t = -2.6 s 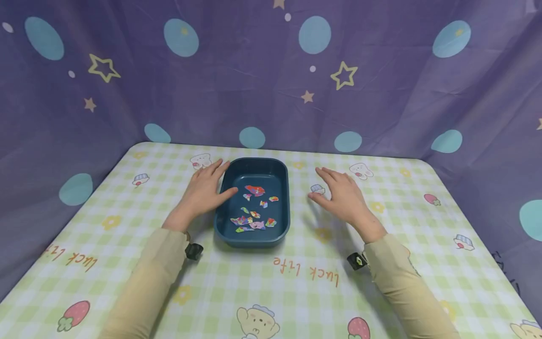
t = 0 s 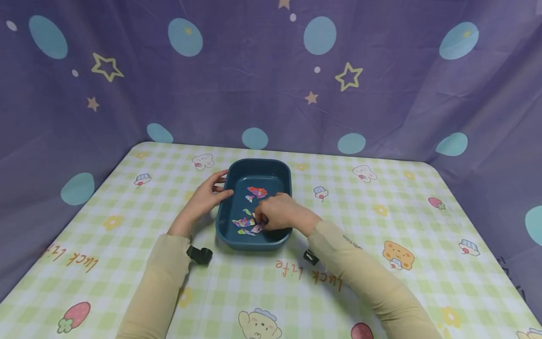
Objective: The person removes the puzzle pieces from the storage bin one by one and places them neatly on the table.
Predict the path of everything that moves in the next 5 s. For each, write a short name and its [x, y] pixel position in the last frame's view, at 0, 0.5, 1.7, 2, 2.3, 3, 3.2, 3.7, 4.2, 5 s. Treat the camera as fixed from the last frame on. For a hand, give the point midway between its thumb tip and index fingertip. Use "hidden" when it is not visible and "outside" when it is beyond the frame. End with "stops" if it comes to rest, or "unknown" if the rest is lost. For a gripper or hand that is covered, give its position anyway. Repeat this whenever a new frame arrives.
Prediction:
pink and white fish puzzle piece: [257, 227] [257, 226] [271, 199] [281, 192] [292, 188] [313, 186] [316, 186] [319, 189] [320, 192] [321, 195]
right hand: [255, 227] [256, 224] [269, 199] [279, 193] [289, 188] [307, 187] [311, 187] [314, 192] stops

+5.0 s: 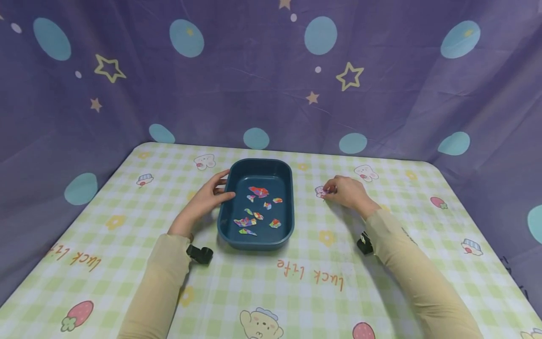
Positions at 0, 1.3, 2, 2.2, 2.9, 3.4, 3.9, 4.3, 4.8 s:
right hand: [317, 194] [294, 186] [274, 194] [269, 201] [265, 221] stops

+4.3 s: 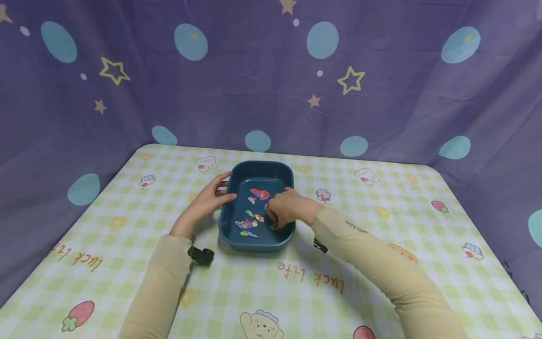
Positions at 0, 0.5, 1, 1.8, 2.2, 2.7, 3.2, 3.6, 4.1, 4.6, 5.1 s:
orange and green fish puzzle piece: [274, 225] [271, 224] [270, 217] [275, 203] [282, 193] [300, 185] [319, 184] [326, 188] [333, 191] [334, 194] [337, 196]
right hand: [272, 225] [269, 223] [266, 217] [271, 204] [278, 194] [296, 187] [313, 187] [321, 190] [328, 192] [330, 196] [331, 197]

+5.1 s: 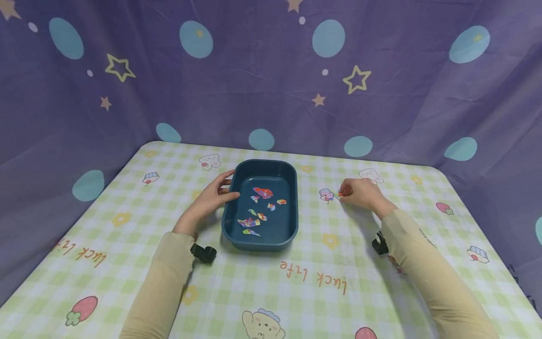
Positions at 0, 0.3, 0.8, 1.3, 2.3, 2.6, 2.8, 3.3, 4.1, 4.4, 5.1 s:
slim yellow-green fish puzzle piece: [251, 232] [251, 232] [251, 232] [251, 232] [251, 232] [251, 232] [251, 232] [251, 232] [251, 233] [251, 233] [258, 220]
right hand: [335, 197] [334, 198] [328, 192] [303, 190] [262, 209] [255, 217] [251, 223] [248, 230] [249, 231] [251, 232] [259, 219]

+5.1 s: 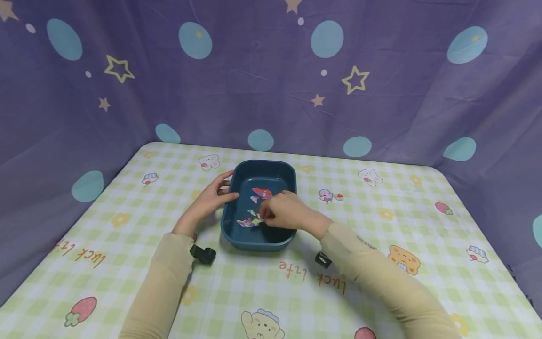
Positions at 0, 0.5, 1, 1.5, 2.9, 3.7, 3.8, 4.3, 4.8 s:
slim yellow-green fish puzzle piece: [257, 220] [275, 205] [300, 196] [326, 194] [350, 197] hidden hidden hidden [351, 199]
right hand: [258, 220] [274, 204] [297, 196] [320, 193] [349, 199] [341, 194] [335, 194] [302, 192] [276, 196]

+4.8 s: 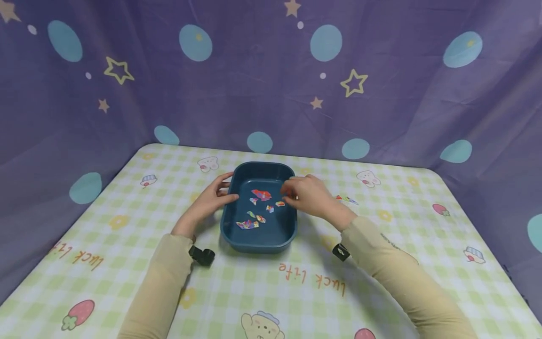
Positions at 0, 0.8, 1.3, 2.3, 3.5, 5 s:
purple fish puzzle piece: [247, 225] [247, 225] [246, 224] [248, 227] [276, 198] [347, 192]
right hand: [276, 197] [247, 221] [244, 227] [247, 227] [275, 198] [344, 194]

